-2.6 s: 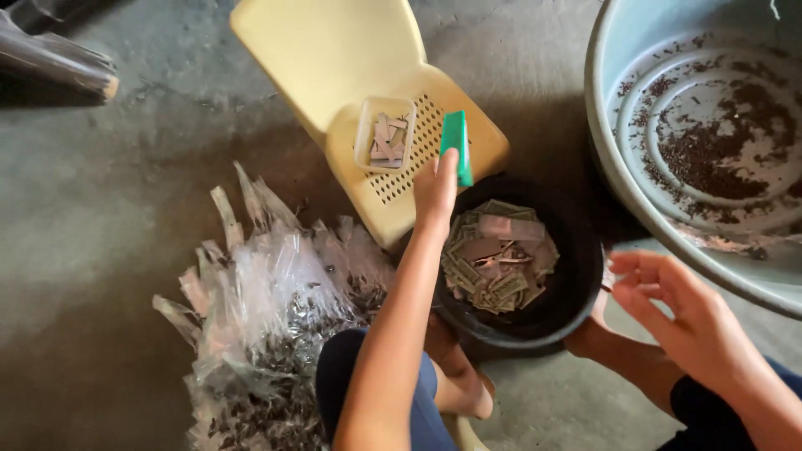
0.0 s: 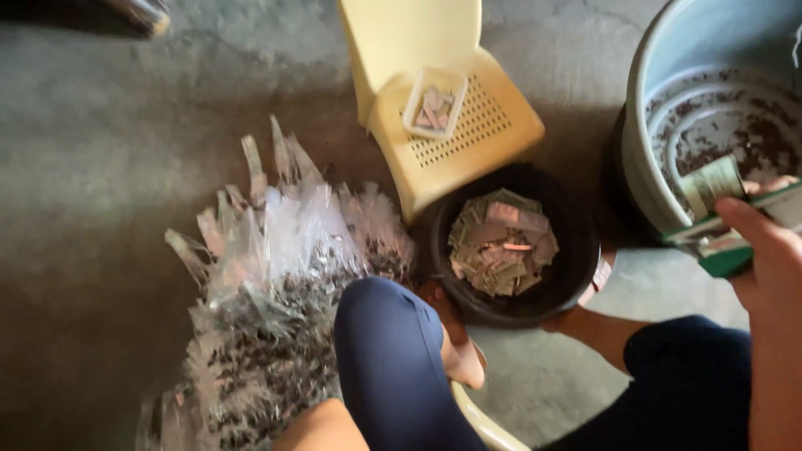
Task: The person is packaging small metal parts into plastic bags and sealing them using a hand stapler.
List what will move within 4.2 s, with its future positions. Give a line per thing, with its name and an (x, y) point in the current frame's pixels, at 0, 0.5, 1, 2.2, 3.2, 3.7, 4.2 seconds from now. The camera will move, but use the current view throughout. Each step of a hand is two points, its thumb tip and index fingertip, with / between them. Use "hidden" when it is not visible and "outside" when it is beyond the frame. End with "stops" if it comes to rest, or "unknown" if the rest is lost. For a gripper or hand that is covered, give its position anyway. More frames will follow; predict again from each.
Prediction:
green and white stapler: (739, 234) (651, 211) (584, 194) (610, 209) (557, 143) (531, 166) (568, 173)
printed paper label card: (712, 185) (617, 166) (545, 152) (545, 218) (511, 200) (473, 145) (526, 143)
bunch of small clear plastic bags: hidden hidden (278, 203) (504, 251) (531, 228) (441, 180) (486, 181)

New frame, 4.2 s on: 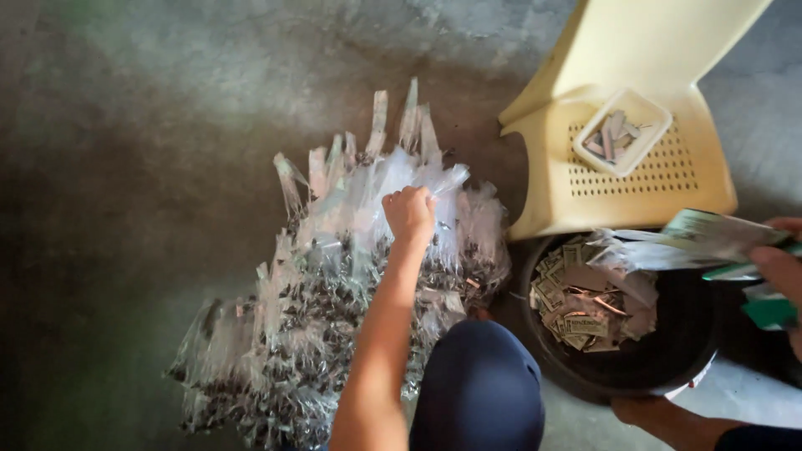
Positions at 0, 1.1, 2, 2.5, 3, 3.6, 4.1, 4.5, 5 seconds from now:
green and white stapler: (764, 286) outside outside (768, 248) (744, 276) outside outside outside outside
printed paper label card: (721, 231) outside (700, 255) (701, 231) (701, 215) (770, 209) outside (772, 217) (753, 237)
bunch of small clear plastic bags: (645, 251) (732, 365) (671, 322) (651, 273) (640, 244) (749, 275) (795, 320) (746, 283) (748, 286)
left hand: (431, 204)/(426, 207) (766, 348)/outside (670, 297)/(682, 275) (433, 228)/(430, 208) (414, 221)/(395, 220) outside outside (747, 233)/(762, 202) (785, 252)/(761, 232)
right hand: (766, 255)/(771, 219) outside (794, 163)/(764, 184) unknown

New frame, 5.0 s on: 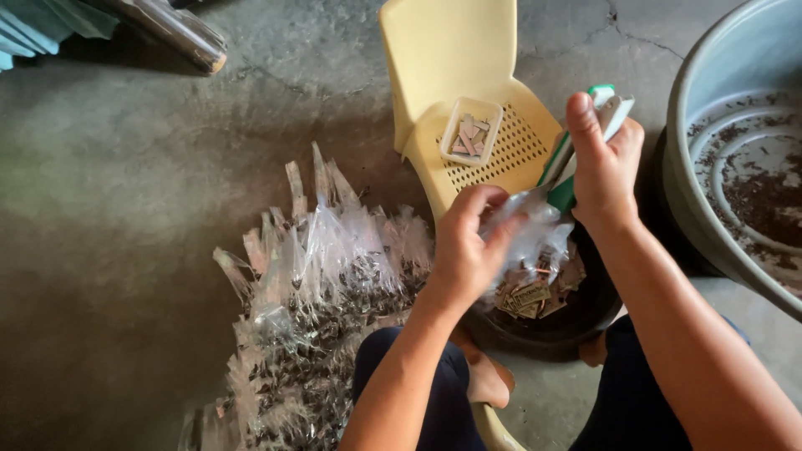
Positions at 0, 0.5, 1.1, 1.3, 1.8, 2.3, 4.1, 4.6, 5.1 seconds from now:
green and white stapler: (583, 148) (599, 144) (586, 182) (567, 186) (565, 187) (590, 201) hidden (638, 225) (585, 235)
printed paper label card: (520, 203) (517, 193) (510, 176) (501, 178) (505, 201) (524, 216) hidden hidden hidden
bunch of small clear plastic bags: (533, 241) (521, 247) (506, 224) (509, 214) (517, 232) (528, 270) (758, 234) stops
printed paper label card: hidden hidden hidden hidden hidden hidden hidden (541, 221) (501, 239)
left hand: (529, 210)/(512, 201) (519, 208)/(503, 205) (515, 195)/(481, 173) (544, 228)/(465, 163) (488, 216)/(478, 211) (528, 233)/(512, 179) (487, 287)/(487, 284) (520, 241)/(521, 237) (326, 230)/(320, 223)
right hand: (583, 96)/(576, 144) (577, 98)/(579, 124) (538, 188)/(558, 173) (529, 197)/(547, 180) (539, 204)/(558, 180) (559, 211)/(565, 192) unknown

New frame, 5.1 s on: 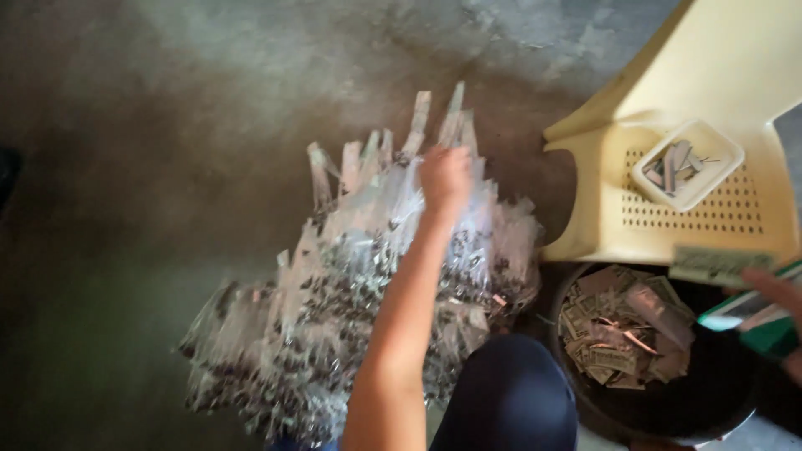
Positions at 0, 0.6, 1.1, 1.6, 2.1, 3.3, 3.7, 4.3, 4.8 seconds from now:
green and white stapler: (773, 316) (694, 283) (703, 296) outside outside outside (786, 314) outside outside
printed paper label card: (691, 271) (625, 265) (624, 270) (778, 244) outside (735, 264) (717, 272) (721, 277) (764, 272)
bunch of small clear plastic bags: hidden (454, 177) (519, 190) (773, 283) outside (683, 311) (661, 279) (691, 301) (751, 298)
left hand: (472, 166)/(469, 156) (433, 188)/(434, 180) (511, 186)/(497, 194) outside outside (718, 281)/(724, 256) (473, 200)/(465, 192) (413, 212)/(416, 208) (755, 269)/(772, 255)

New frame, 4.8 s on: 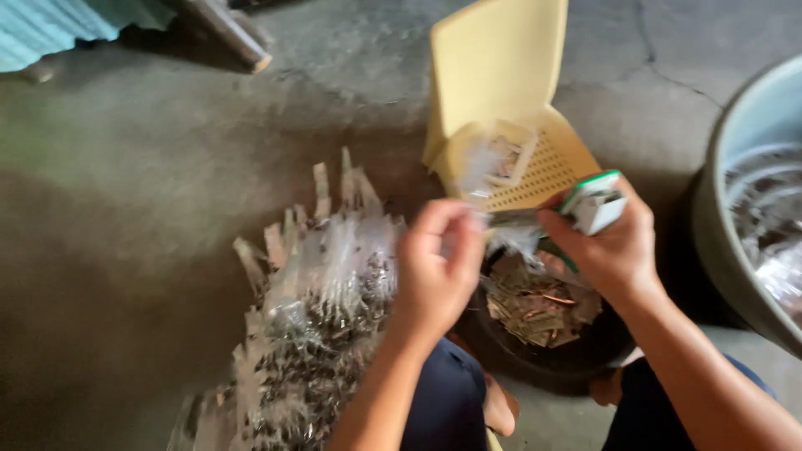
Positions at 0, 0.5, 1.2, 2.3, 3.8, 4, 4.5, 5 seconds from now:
green and white stapler: (593, 204) (617, 193) (620, 186) (529, 221) (611, 213) (606, 201) (562, 165) (585, 162)
printed paper label card: (514, 219) (522, 218) (513, 214) (477, 222) (529, 221) (510, 220) (506, 229) (506, 217)
bunch of small clear plastic bags: (516, 241) (525, 200) (508, 267) (500, 232) (519, 275) (500, 284) (514, 282) (519, 266)
left hand: (473, 226)/(477, 212) (534, 235)/(505, 185) (504, 227)/(495, 207) (322, 284)/(311, 278) (529, 265)/(537, 227) (501, 237)/(500, 225) (513, 242)/(488, 228) (510, 233)/(487, 230)
right hand: (539, 218)/(554, 203) (566, 215)/(586, 188) (574, 188)/(594, 165) (509, 227)/(515, 207) (566, 232)/(578, 203) (558, 211)/(580, 189) (536, 129)/(545, 169) (538, 143)/(547, 158)

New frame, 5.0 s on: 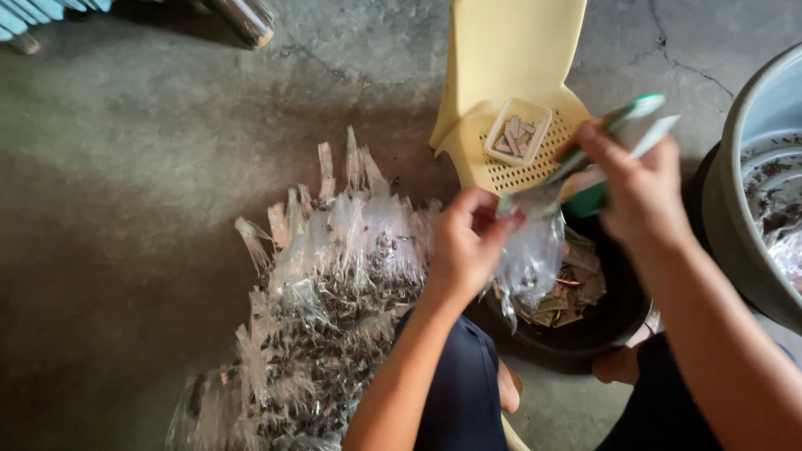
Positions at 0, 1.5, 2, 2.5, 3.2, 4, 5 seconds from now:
green and white stapler: (614, 148) (624, 234) hidden hidden (681, 208) (594, 220) (485, 201)
printed paper label card: (529, 202) (558, 236) hidden hidden hidden hidden hidden
bunch of small clear plastic bags: (529, 257) (547, 276) (664, 263) (760, 273) hidden hidden hidden
printed paper label card: hidden hidden hidden hidden (556, 231) (557, 250) (404, 216)
left hand: (532, 218)/(509, 214) (555, 248)/(547, 169) (567, 284)/(570, 255) (477, 293)/(472, 282) (539, 238)/(533, 221) (363, 240)/(369, 238) (361, 270)/(333, 252)
right hand: (566, 127)/(575, 143) (599, 240)/(598, 222) (688, 242)/(695, 210) unknown

